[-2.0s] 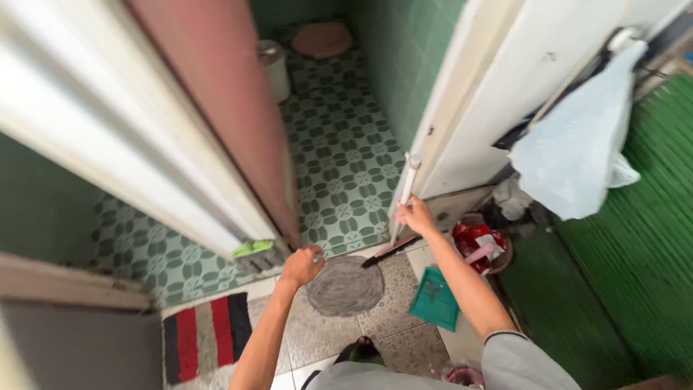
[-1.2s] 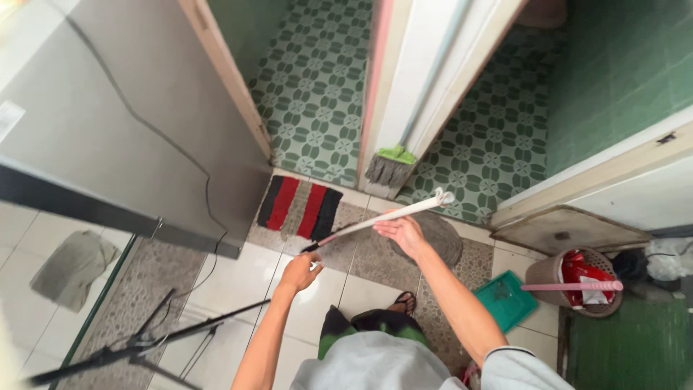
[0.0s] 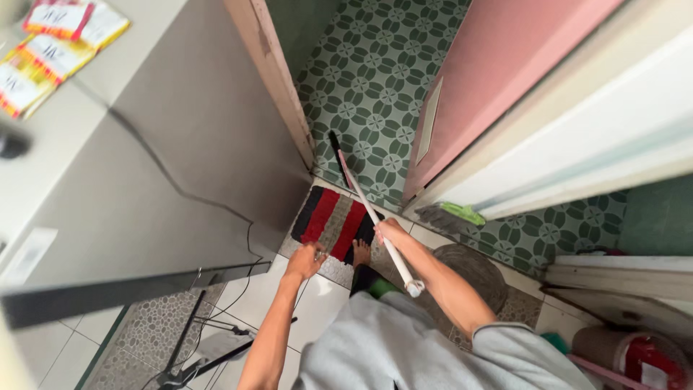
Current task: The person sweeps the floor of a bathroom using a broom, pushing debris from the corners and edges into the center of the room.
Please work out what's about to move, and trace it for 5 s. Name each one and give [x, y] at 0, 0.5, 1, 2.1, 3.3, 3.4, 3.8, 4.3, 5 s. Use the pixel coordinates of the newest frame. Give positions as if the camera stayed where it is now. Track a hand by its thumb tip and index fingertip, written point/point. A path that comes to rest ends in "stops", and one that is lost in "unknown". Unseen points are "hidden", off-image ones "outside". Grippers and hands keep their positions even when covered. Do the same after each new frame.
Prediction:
white-handled broom with black bristles: [366, 204] [370, 106] [374, 42] outside outside outside outside outside outside
left hand: [325, 256]/[322, 249] [333, 151]/[330, 148] [335, 83]/[334, 81] outside outside outside outside outside outside
right hand: [372, 224]/[374, 229] [373, 130]/[372, 129] [373, 58]/[373, 64] outside outside outside outside outside outside

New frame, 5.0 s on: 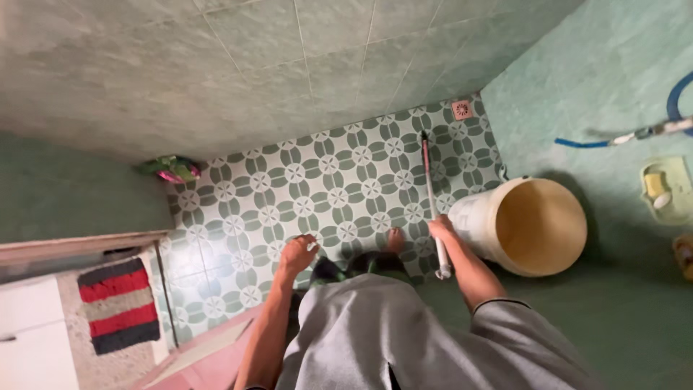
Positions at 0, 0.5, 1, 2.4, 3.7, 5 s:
white-handled broom with black bristles: [431, 195] [387, 189] [443, 172] [441, 172] [433, 175] [420, 179]
left hand: [318, 247]/[315, 240] [349, 235]/[343, 230] [369, 224]/[360, 222] [380, 233]/[371, 229] [392, 234]/[386, 231] [387, 227]/[380, 221]
right hand: [428, 223]/[431, 225] [397, 212]/[396, 210] [456, 201]/[452, 188] [455, 195]/[451, 190] [446, 196]/[443, 196] [433, 202]/[429, 197]

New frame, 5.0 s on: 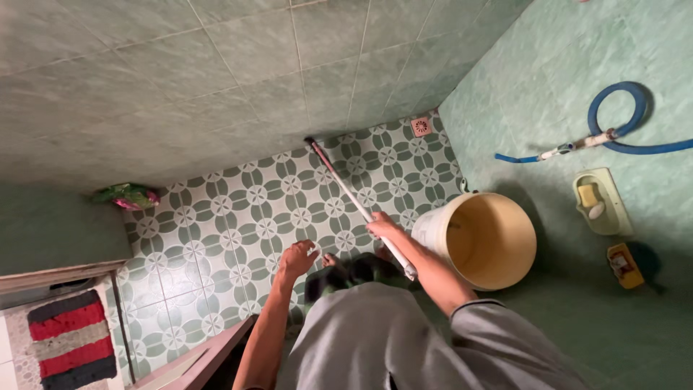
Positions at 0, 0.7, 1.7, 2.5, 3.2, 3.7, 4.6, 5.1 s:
white-handled broom with black bristles: [354, 200] [438, 178] [423, 169] [417, 175] [416, 175] [418, 179] [377, 191] [415, 178]
left hand: [320, 251]/[314, 245] [346, 246]/[340, 237] [379, 232]/[371, 228] [355, 249]/[350, 257] [333, 246]/[326, 249] [322, 251]/[317, 254] [315, 254]/[308, 256] [324, 245]/[319, 248]
right hand: [367, 224]/[365, 218] [440, 201]/[442, 202] [444, 194]/[436, 187] [429, 193]/[426, 192] [430, 196]/[426, 192] [422, 198]/[423, 197] [395, 218]/[390, 212] [422, 199]/[423, 200]

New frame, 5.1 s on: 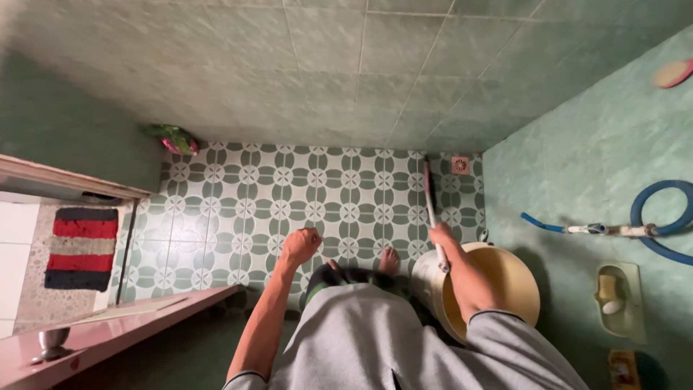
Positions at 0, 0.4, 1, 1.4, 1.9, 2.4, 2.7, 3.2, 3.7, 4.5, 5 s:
white-handled broom with black bristles: [431, 208] [379, 202] [431, 193] [439, 196] [396, 193] [456, 199] [427, 202] [370, 199] [442, 209] [379, 203] [442, 208]
left hand: [320, 238]/[315, 239] [325, 241]/[323, 243] [354, 232]/[348, 232] [342, 252]/[335, 256] [346, 264]/[340, 268] [353, 241]/[346, 241] [326, 260]/[318, 262] [317, 265]/[310, 266] [323, 251]/[316, 252] [306, 258]/[301, 258] [323, 247]/[319, 247]
right hand: [430, 230]/[431, 231] [391, 227]/[390, 223] [444, 220]/[440, 211] [443, 216]/[442, 216] [420, 217]/[413, 209] [461, 222]/[460, 217] [434, 222]/[432, 220] [388, 225]/[384, 222] [447, 235]/[448, 234] [392, 232]/[390, 226] [439, 225]/[439, 229]

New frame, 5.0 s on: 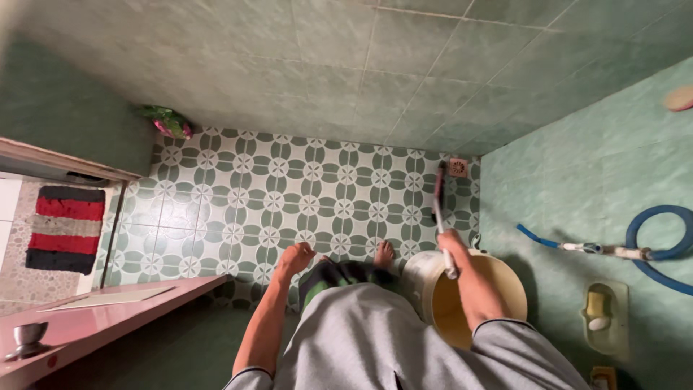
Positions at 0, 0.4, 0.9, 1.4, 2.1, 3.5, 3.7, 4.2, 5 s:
white-handled broom with black bristles: [440, 216] [372, 208] [458, 205] [412, 200] [433, 203] [397, 207] [400, 215] [341, 207] [417, 212]
left hand: [317, 250]/[313, 249] [329, 251]/[323, 251] [356, 239]/[350, 240] [346, 246]/[339, 248] [339, 247]/[333, 246] [294, 260]/[290, 259] [289, 258]/[284, 258] [291, 265]/[286, 264] [340, 267]/[338, 265]
right hand: [436, 233]/[436, 237] [390, 235]/[387, 233] [462, 229]/[461, 222] [420, 221]/[419, 219] [442, 230]/[441, 223] [402, 235]/[402, 228] [403, 232]/[404, 234] [354, 231]/[353, 224] [427, 230]/[426, 230]

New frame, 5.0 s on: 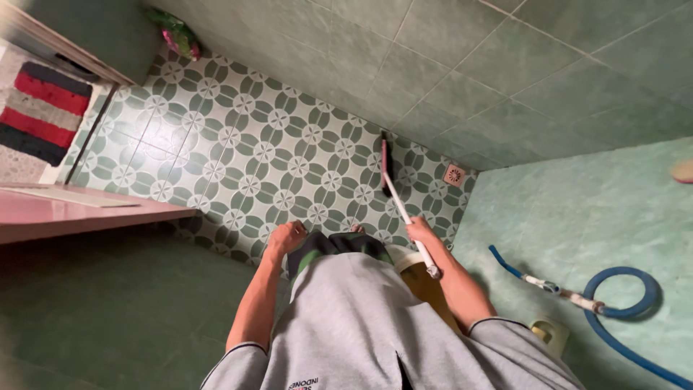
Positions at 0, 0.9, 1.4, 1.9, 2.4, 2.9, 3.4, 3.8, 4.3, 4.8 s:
white-handled broom with black bristles: [398, 203] [389, 183] [354, 178] [324, 159] [326, 165] [276, 150] [332, 152] [286, 157] [303, 117] [297, 125]
left hand: [306, 233]/[305, 230] [298, 253]/[293, 254] [294, 255]/[288, 256] [276, 258]/[272, 259] [265, 248]/[261, 250] [255, 255]/[252, 257] [252, 259]/[249, 262] [265, 258]/[261, 262] [284, 235]/[279, 239] [292, 223]/[288, 226]
right hand: [403, 223]/[401, 223] [398, 209]/[394, 200] [367, 197]/[365, 198] [345, 185]/[342, 178] [338, 184]/[333, 184] [298, 170]/[292, 165] [346, 169]/[346, 169] [304, 172]/[301, 171] [326, 137]/[320, 134] [314, 137]/[315, 140]

